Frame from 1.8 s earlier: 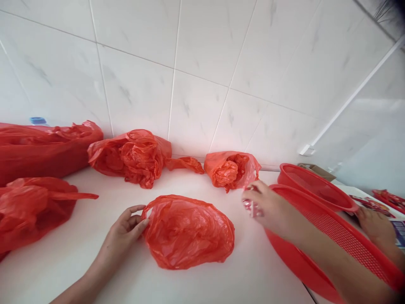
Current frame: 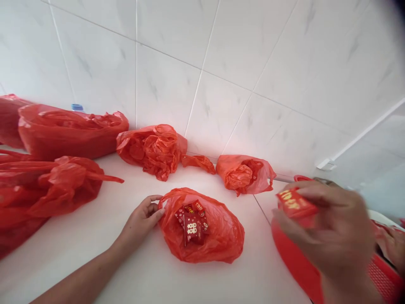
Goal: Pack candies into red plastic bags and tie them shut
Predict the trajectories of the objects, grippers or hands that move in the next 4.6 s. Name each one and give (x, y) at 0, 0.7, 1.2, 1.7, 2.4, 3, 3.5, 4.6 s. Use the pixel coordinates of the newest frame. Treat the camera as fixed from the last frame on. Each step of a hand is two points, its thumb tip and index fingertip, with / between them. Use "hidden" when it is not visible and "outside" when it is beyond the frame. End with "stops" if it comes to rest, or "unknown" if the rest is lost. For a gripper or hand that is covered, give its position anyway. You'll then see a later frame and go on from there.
red plastic bag: (201, 228) (200, 227) (216, 213) (225, 196) (219, 198) (209, 211) (208, 224) (209, 236)
left hand: (165, 208)/(165, 199) (165, 208)/(165, 199) (169, 164)/(167, 166) (194, 150)/(184, 155) (206, 206)/(202, 187) (188, 195)/(190, 193) (195, 201)/(199, 197) (210, 216)/(204, 193)

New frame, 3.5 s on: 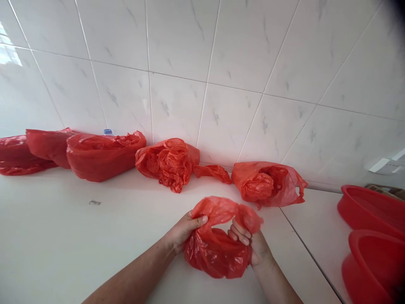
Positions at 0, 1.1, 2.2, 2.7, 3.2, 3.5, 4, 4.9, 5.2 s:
red plastic bag: (218, 245) (221, 260) (216, 259) (221, 249) (238, 252) (250, 260) (141, 224) (68, 205) (68, 205)
red plastic bag: (213, 172) (213, 172) (213, 172) (213, 172) (213, 172) (213, 172) (213, 172) (213, 172) (214, 195)
left hand: (206, 216)/(212, 211) (223, 235)/(216, 206) (216, 224)/(212, 229) (212, 216)/(210, 221) outside (241, 275)/(247, 247) (130, 232)/(140, 223) (207, 184)/(207, 179) (222, 228)/(225, 228)
right hand: (239, 220)/(244, 231) (217, 218)/(214, 223) (220, 226)/(221, 224) (236, 214)/(232, 212) (242, 214)/(239, 211) (248, 209)/(244, 208) (242, 215)/(239, 213) (243, 213)/(239, 213) (238, 208)/(234, 205)

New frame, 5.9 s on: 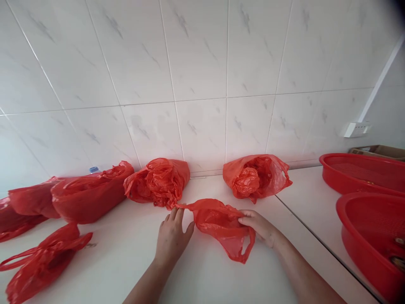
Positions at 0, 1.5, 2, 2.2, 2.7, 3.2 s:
red plastic bag: (220, 225) hidden (207, 246) (210, 249) (219, 251) (224, 261)
left hand: (188, 220)/(184, 207) (219, 259)/(232, 261) (178, 257)/(195, 227) (184, 261)/(201, 227) (199, 237)/(208, 229) (207, 266)/(217, 234)

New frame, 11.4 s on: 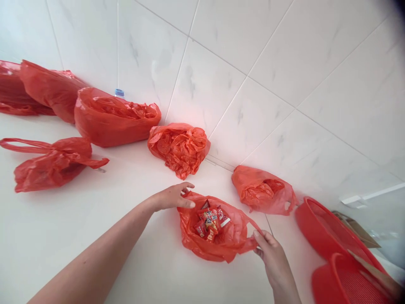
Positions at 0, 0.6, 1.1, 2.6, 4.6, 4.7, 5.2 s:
red plastic bag: (214, 230) (237, 221) (257, 233) (241, 243) (197, 218) (176, 209) (104, 186)
left hand: (191, 204)/(194, 191) (205, 173)/(213, 167) (239, 199)/(246, 181) (234, 209)/(234, 211) (183, 208)/(185, 214) (162, 200)/(166, 201) (146, 198)/(152, 181)
right hand: (254, 230)/(252, 234) (303, 202)/(298, 200) (292, 210)/(271, 199) (247, 209)/(239, 198) (224, 228)/(220, 221) (221, 229)/(218, 224) (236, 214)/(246, 208)

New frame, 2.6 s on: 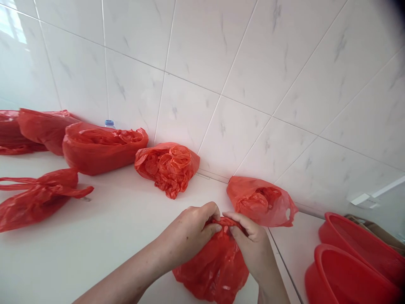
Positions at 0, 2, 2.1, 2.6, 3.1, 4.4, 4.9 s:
red plastic bag: (214, 266) (179, 241) (156, 233) (71, 217) stops
crumpled bundle of red plastic bags: (254, 203) (254, 203) (254, 203) (254, 203) (243, 202) (224, 199) (223, 199)
translucent red carrier bag: (264, 200) (264, 200) (264, 200) (264, 200) (264, 200) (256, 198) (249, 192)
left hand: (213, 226)/(213, 229) (168, 232)/(171, 237) (143, 225)/(150, 225) (124, 224)/(126, 205) (205, 252)/(217, 224) (212, 188)/(213, 186) (210, 191)/(212, 190)
right hand: (231, 225)/(224, 213) (217, 250)/(214, 241) (214, 251)/(211, 245) (230, 232)/(241, 223) (240, 207)/(260, 207) (254, 212)/(254, 214) (260, 214)/(257, 212)

